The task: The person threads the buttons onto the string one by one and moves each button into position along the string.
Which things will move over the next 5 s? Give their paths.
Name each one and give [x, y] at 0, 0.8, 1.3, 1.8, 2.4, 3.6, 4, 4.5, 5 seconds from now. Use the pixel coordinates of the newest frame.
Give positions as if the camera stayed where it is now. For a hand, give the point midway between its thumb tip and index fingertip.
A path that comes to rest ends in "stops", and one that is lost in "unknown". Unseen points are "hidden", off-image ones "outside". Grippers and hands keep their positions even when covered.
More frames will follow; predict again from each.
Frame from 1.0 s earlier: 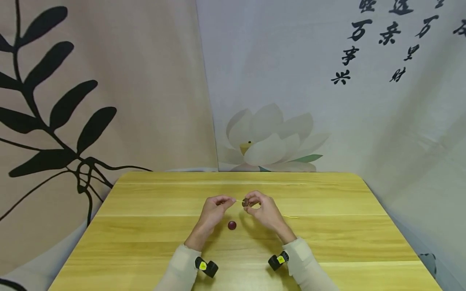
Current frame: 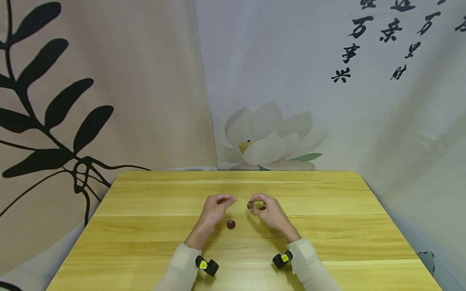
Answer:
brown button: [250, 205] [257, 210] [258, 211] [259, 211] [259, 212] hidden hidden hidden hidden
right hand: [246, 205] [252, 211] [252, 212] [253, 212] [253, 212] [234, 203] [238, 203] stops

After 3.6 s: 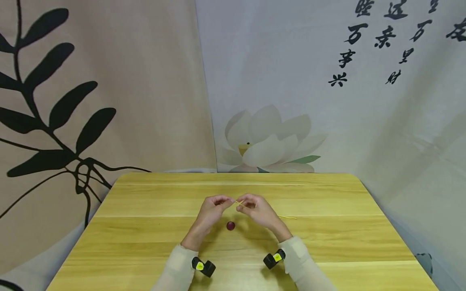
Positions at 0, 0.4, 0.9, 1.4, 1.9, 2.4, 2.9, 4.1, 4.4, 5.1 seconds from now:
yellow string: [241, 203] [239, 202] [240, 202] [241, 202] [243, 200] [259, 208] [265, 210] [268, 213] stops
left hand: [229, 200] [230, 200] [231, 201] [233, 201] [232, 205] [227, 216] [225, 219] stops
right hand: [233, 204] [237, 203] [239, 202] [239, 202] [241, 201] [246, 199] [251, 199] stops

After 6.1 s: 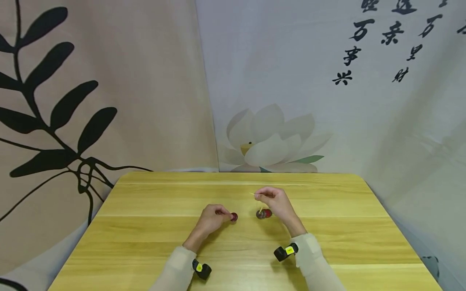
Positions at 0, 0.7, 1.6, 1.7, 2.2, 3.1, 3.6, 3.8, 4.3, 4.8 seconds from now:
yellow string: [262, 206] [247, 201] [243, 206] stops
dark red button: [234, 217] [233, 208] [235, 204] [235, 203] [236, 203] [237, 204] stops
left hand: [227, 216] [227, 207] [228, 204] [228, 204] [229, 203] stops
right hand: [251, 195] [244, 200] [240, 206] [239, 206] [239, 207] [238, 207] [238, 207] [237, 207] stops

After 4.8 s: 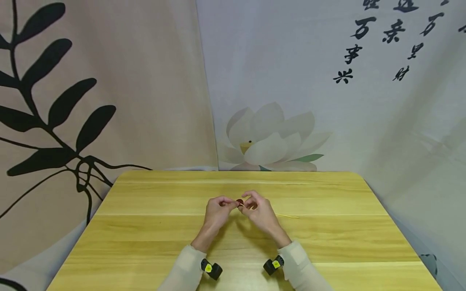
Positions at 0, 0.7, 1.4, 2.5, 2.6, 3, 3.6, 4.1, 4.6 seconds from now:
left hand: [232, 203] [233, 203] [234, 205] [229, 203] [228, 203] [227, 202] [225, 201] stops

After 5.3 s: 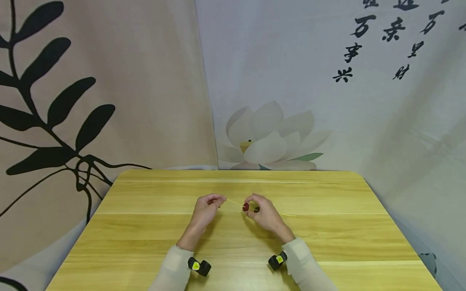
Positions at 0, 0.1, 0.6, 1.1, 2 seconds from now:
left hand: [220, 198] [220, 198] [219, 199] [216, 200] [212, 204]

